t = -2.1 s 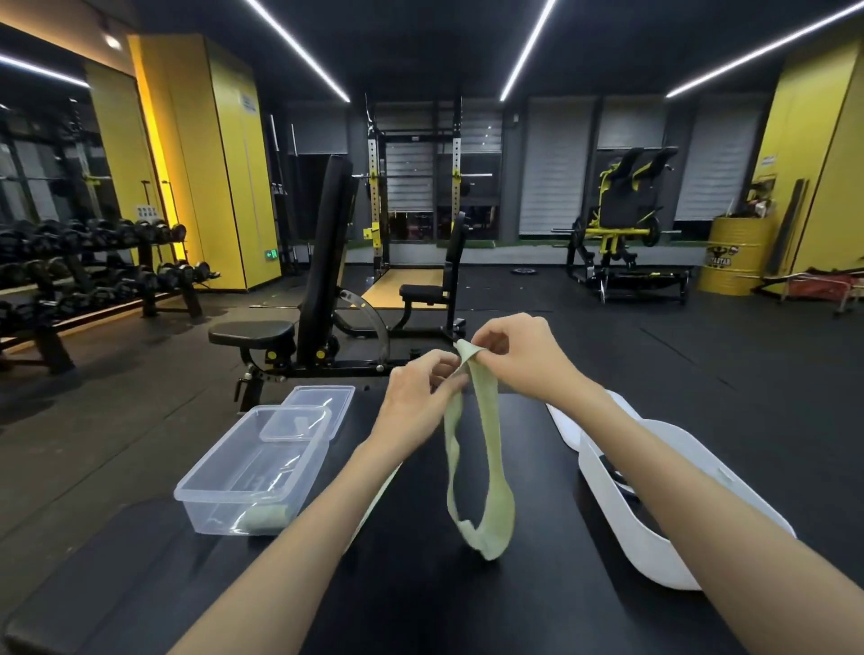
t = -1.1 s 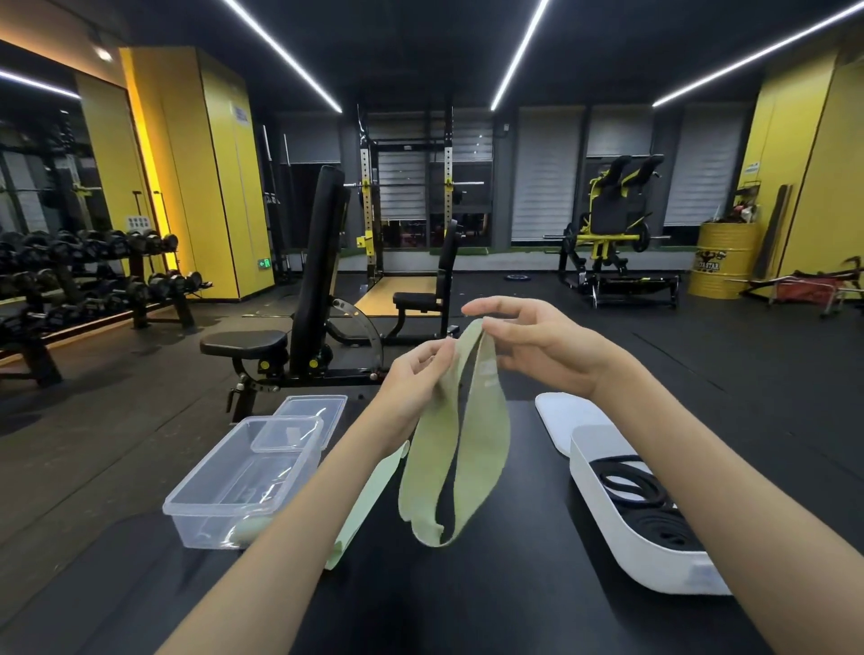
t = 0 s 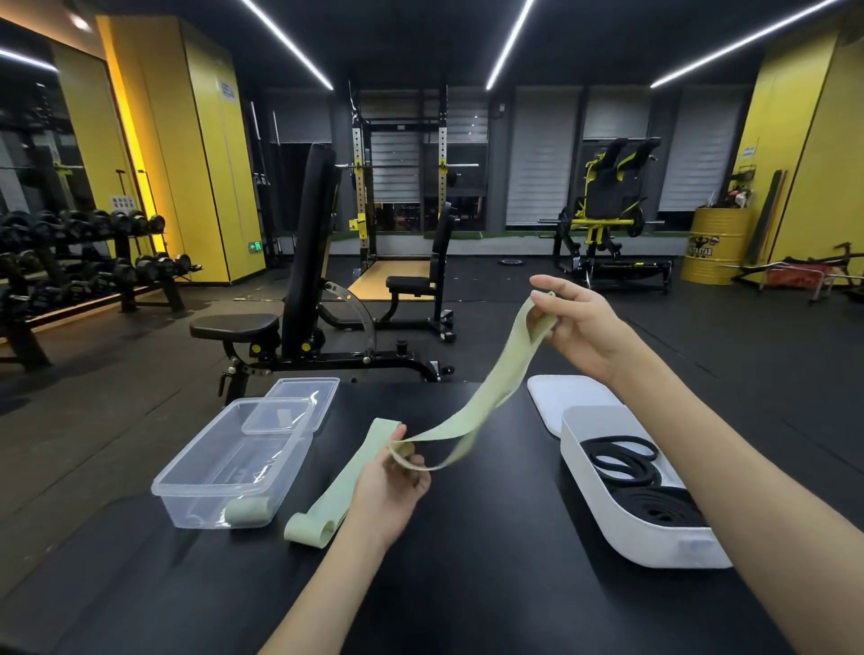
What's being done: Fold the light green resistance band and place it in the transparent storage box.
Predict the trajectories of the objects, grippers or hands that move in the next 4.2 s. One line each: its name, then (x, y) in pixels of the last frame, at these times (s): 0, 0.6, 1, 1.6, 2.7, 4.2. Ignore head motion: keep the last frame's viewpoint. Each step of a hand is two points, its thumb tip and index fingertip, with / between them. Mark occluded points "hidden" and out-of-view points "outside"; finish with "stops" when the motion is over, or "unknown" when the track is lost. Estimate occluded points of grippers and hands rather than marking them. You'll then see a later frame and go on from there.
light green resistance band: (489, 392) (543, 411) (505, 421) (482, 435) (485, 436) (473, 513)
left hand: (407, 438)/(412, 427) (430, 494)/(435, 464) (487, 389)/(488, 355) (503, 402)/(497, 389) (491, 437)/(502, 439) (469, 481)/(461, 457)
right hand: (532, 300)/(530, 281) (547, 321)/(538, 303) (500, 345)/(520, 326) (516, 353)/(475, 346) (483, 342)/(479, 336) (460, 444)/(458, 448)

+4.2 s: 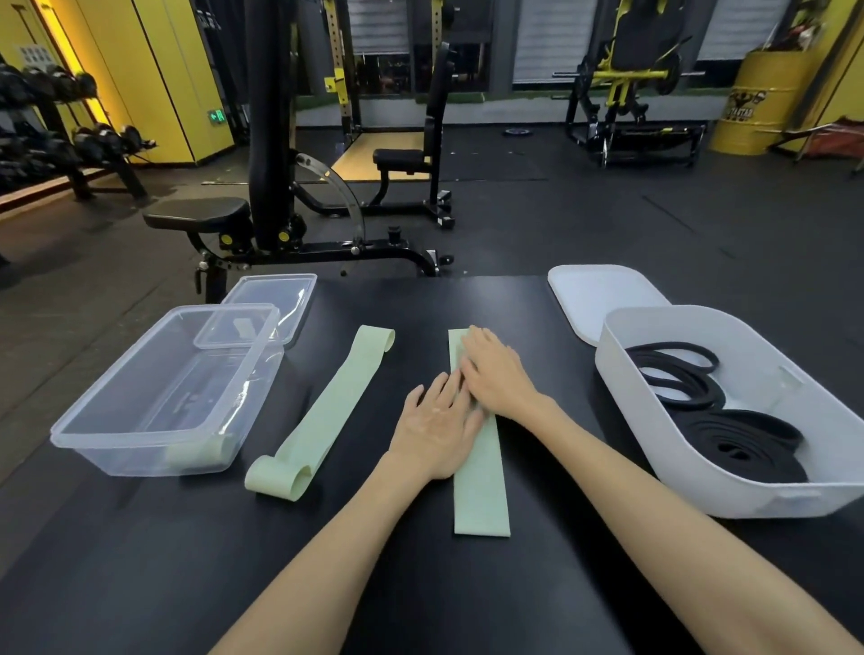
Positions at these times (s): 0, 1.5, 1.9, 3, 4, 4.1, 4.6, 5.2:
light green resistance band: (483, 438) (482, 446) (482, 447) (484, 453) stops
left hand: (481, 406)/(470, 373) (468, 527)/(462, 532) (466, 526)/(468, 520) (469, 535)/(471, 540) (476, 542)/(480, 542) (479, 544)/(479, 539) (475, 537)/(476, 535) (479, 542)/(473, 544)
right hand: (468, 356)/(465, 360) (509, 536)/(502, 543) (511, 533)/(496, 539) (519, 549)/(505, 551) (512, 537)/(504, 544) (506, 546)/(501, 546) (520, 546)/(505, 541) (520, 539)/(508, 542)

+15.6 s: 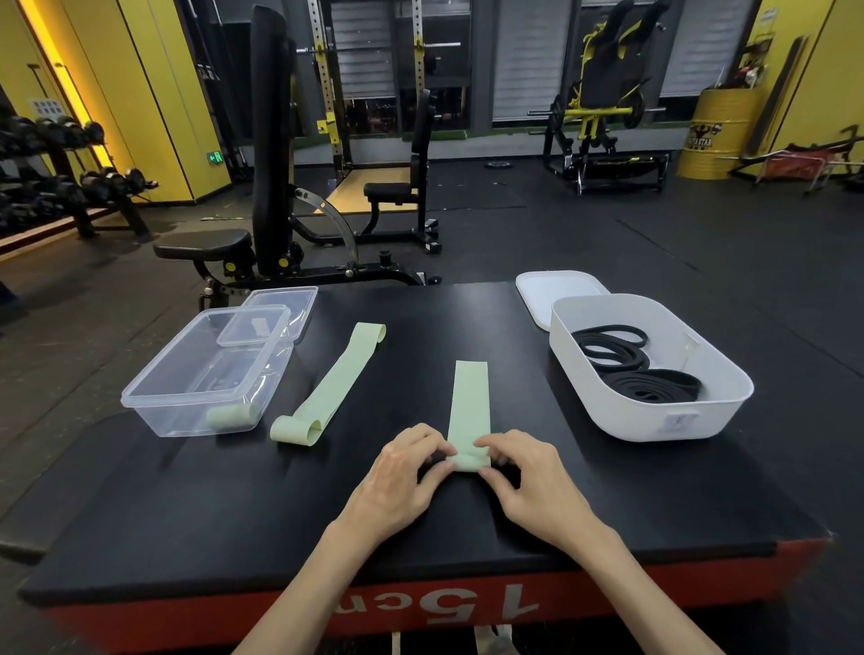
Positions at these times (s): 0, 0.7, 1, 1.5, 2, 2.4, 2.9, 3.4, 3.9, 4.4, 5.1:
left hand: (454, 458)/(453, 454) (454, 460)/(456, 449) (457, 464)/(455, 460) (460, 474)/(453, 461) (458, 457)/(454, 453) (457, 463)/(453, 452) (458, 466)/(459, 452) (459, 478)/(454, 463) (462, 473)/(456, 456) stops
right hand: (480, 469)/(473, 452) (482, 465)/(475, 451) (483, 468)/(474, 460) (482, 466)/(472, 458) (480, 470)/(475, 454) (484, 470)/(476, 455) (478, 473)/(470, 470) (478, 473)/(473, 465) (475, 475)/(472, 457) stops

